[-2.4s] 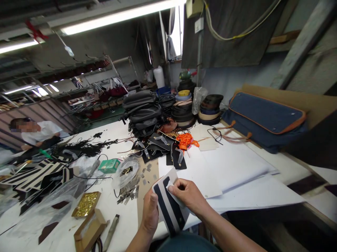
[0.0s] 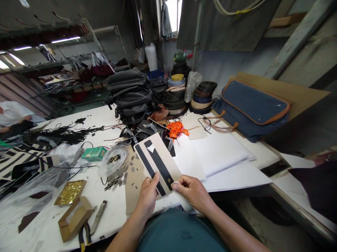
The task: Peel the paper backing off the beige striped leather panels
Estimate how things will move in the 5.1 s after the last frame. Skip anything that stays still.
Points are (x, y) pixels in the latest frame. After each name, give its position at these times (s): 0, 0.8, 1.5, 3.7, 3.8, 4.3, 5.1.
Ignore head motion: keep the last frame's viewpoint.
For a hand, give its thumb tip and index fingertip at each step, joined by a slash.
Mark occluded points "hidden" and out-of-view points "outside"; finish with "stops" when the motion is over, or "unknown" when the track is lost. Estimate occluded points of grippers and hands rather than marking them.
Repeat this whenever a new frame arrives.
beige panel with black stripes: hidden hidden hidden (168, 145) (171, 146) (167, 178) (170, 193)
strip of cream paper tape: (183, 199) (174, 184) (179, 195) hidden (178, 182) (182, 189) (182, 197)
left hand: (159, 173)/(162, 172) (171, 177)/(167, 170) (171, 178)/(167, 177) (167, 149)/(171, 151) (169, 149)/(173, 151) (162, 162)/(164, 163) (163, 175)/(168, 173)

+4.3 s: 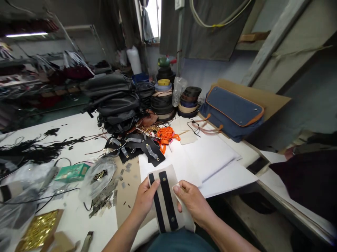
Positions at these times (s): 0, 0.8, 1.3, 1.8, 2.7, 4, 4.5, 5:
beige panel with black stripes: (166, 200) (173, 219) (175, 224) (168, 225) (155, 209) (172, 188) hidden hidden
strip of cream paper tape: (185, 212) (187, 222) (179, 207) (173, 209) (178, 221) (194, 238) (184, 232) (175, 209)
left hand: (159, 180)/(161, 180) (163, 198)/(167, 193) (174, 207)/(176, 200) (170, 204)/(169, 206) (153, 207)/(150, 196) (179, 211)/(177, 206) unknown
right hand: (174, 184)/(177, 193) (175, 205)/(179, 210) (176, 203)/(185, 212) (172, 207)/(178, 217) (170, 207)/(178, 214) (180, 215)/(193, 225) (169, 227)/(168, 227) (161, 200)/(168, 204)

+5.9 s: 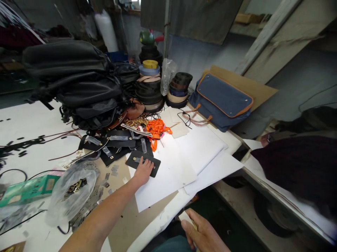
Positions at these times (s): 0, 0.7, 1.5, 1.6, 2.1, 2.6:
beige panel with black stripes: (143, 163) (149, 185) outside outside outside outside
strip of cream paper tape: (187, 221) (201, 238) outside outside outside outside
left hand: (148, 172)/(154, 163) (149, 191)/(153, 176) (188, 242)/(179, 223) (189, 240)/(180, 222) (170, 212)/(160, 202) (180, 231)/(165, 210)
right hand: (182, 220)/(183, 229) (186, 216)/(190, 220) (185, 234)/(191, 235) (191, 239)/(195, 240) outside (202, 237)/(203, 240)

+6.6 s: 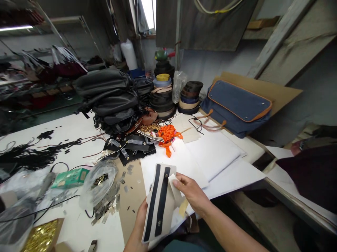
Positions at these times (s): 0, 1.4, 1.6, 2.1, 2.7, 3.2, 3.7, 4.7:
beige panel with black stripes: (160, 202) (196, 233) (197, 221) (166, 197) (177, 190) (174, 189) (177, 184) outside
strip of cream paper tape: (180, 196) outside (220, 239) outside (224, 249) (230, 247) (213, 224) (181, 245)
left hand: (158, 190)/(162, 187) (183, 196)/(178, 190) (190, 223)/(183, 207) (176, 218)/(171, 202) (207, 225)/(188, 200) (197, 215)/(181, 194) (205, 216)/(191, 201) outside
right hand: (174, 180)/(174, 186) (205, 226)/(208, 232) (209, 218)/(209, 221) (209, 225)/(212, 229) (208, 220)/(216, 229) (213, 221)/(212, 224) (205, 218)/(213, 227) (166, 227)/(173, 228)

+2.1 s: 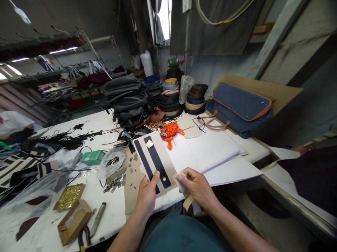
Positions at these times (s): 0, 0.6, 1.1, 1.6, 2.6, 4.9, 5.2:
beige panel with black stripes: (155, 164) (164, 159) (162, 159) (166, 157) outside hidden hidden
beige panel with black stripes: hidden hidden hidden hidden (139, 139) (137, 137) (136, 159)
strip of cream paper tape: (185, 194) (188, 194) (192, 192) (185, 181) (159, 189) (158, 158) (149, 163)
left hand: (158, 172)/(158, 167) (177, 176)/(171, 166) (172, 170)/(166, 163) (179, 174)/(173, 167) (117, 242)/(119, 245) (142, 136)/(143, 134) (125, 153)/(140, 147)
right hand: (177, 174)/(182, 181) (179, 174)/(187, 185) (182, 175)/(184, 181) (179, 176)/(185, 184) (151, 176)/(157, 182) (157, 149)/(159, 159) (141, 143)/(145, 151)

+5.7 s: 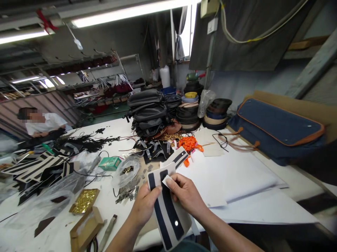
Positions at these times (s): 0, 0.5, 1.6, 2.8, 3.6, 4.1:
beige panel with black stripes: (168, 206) (169, 214) (175, 224) (169, 187) (166, 181) (162, 176)
strip of cream paper tape: (176, 193) (192, 229) (191, 224) (186, 216) (185, 206) (189, 202)
left hand: (162, 184)/(166, 182) (169, 186)/(169, 187) (165, 204)/(165, 202) (166, 194)/(162, 183) (177, 196)/(169, 185) (179, 195)/(175, 192)
right hand: (168, 179)/(171, 189) (171, 189)/(173, 200) (184, 215)/(182, 219) (185, 213)/(195, 221) (182, 203)/(184, 200) (185, 205)/(189, 183)

